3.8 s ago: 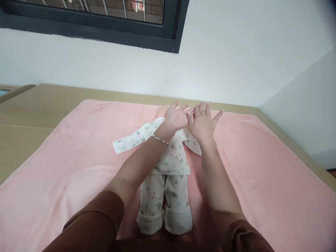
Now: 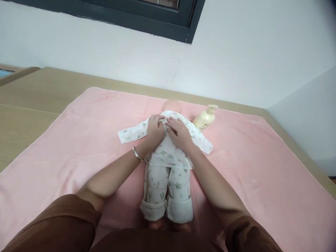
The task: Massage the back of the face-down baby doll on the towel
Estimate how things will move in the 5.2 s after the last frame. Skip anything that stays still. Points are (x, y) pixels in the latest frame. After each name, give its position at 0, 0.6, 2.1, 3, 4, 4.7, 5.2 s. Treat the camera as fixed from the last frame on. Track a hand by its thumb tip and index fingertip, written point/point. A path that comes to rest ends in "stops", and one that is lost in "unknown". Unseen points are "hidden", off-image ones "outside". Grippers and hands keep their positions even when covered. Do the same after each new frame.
left hand: (159, 123)/(165, 120) (162, 122)/(167, 117) (164, 124)/(168, 119) (167, 123)/(167, 121) (171, 126)/(167, 127) (169, 123)/(167, 120) (170, 123)/(167, 121)
right hand: (168, 128)/(163, 125) (169, 126)/(171, 117) (172, 123)/(175, 115) (175, 126)/(176, 122) (176, 121)/(178, 123) (175, 124)/(178, 132) (175, 124)/(178, 131)

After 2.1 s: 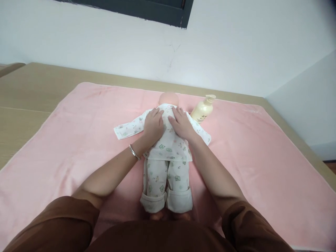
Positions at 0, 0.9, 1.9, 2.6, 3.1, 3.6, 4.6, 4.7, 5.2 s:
left hand: (160, 117)/(165, 113) (164, 116)/(163, 114) (168, 120)/(163, 121) (166, 116)/(164, 114) (166, 116)/(164, 114) (168, 120)/(165, 117) (166, 116)/(164, 117) (166, 117)/(163, 119) (166, 118)/(163, 120)
right hand: (169, 116)/(171, 108) (171, 120)/(173, 116) (172, 115)/(175, 116) (172, 117)/(175, 126) (172, 118)/(175, 124) (173, 116)/(175, 119) (170, 120)/(175, 127) (170, 120)/(175, 127) (171, 118)/(174, 123)

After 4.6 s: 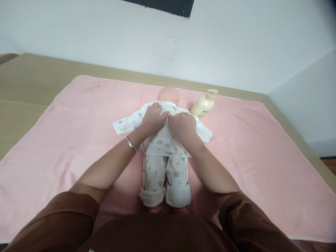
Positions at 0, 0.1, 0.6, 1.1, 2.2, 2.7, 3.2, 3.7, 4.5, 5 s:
left hand: (166, 112)/(163, 112) (165, 112)/(163, 114) (166, 113)/(162, 115) (165, 117)/(166, 122) (164, 112)/(163, 108) (162, 111)/(163, 111) (163, 111)/(162, 113) (166, 115)/(165, 110) stops
right hand: (170, 116)/(175, 122) (170, 115)/(175, 122) (171, 113)/(174, 119) (173, 111)/(172, 112) (169, 113)/(173, 104) (168, 115)/(169, 110) (170, 114)/(171, 114) (173, 112)/(173, 110) stops

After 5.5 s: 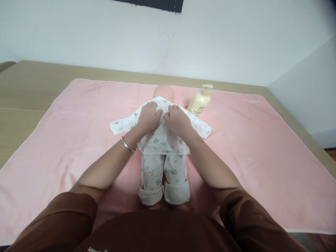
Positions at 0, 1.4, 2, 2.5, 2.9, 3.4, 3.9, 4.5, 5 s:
left hand: (160, 110)/(158, 106) (159, 111)/(158, 104) (159, 111)/(159, 106) (159, 111)/(158, 106) (159, 111)/(158, 105) (159, 112)/(158, 106) (159, 112)/(158, 106) (159, 112)/(160, 113) (158, 111)/(158, 112)
right hand: (168, 113)/(167, 112) (167, 109)/(169, 103) (167, 109)/(169, 102) (167, 109)/(168, 103) (167, 109)/(168, 104) (166, 110)/(168, 106) stops

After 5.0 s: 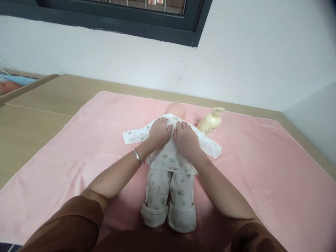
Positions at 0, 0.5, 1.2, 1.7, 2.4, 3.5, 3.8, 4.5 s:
left hand: (170, 126)/(170, 127) (169, 125)/(168, 127) (169, 124)/(168, 119) (170, 125)/(169, 120) (170, 125)/(169, 120) (170, 126)/(170, 120) (171, 127)/(170, 122) (173, 130)/(166, 126)

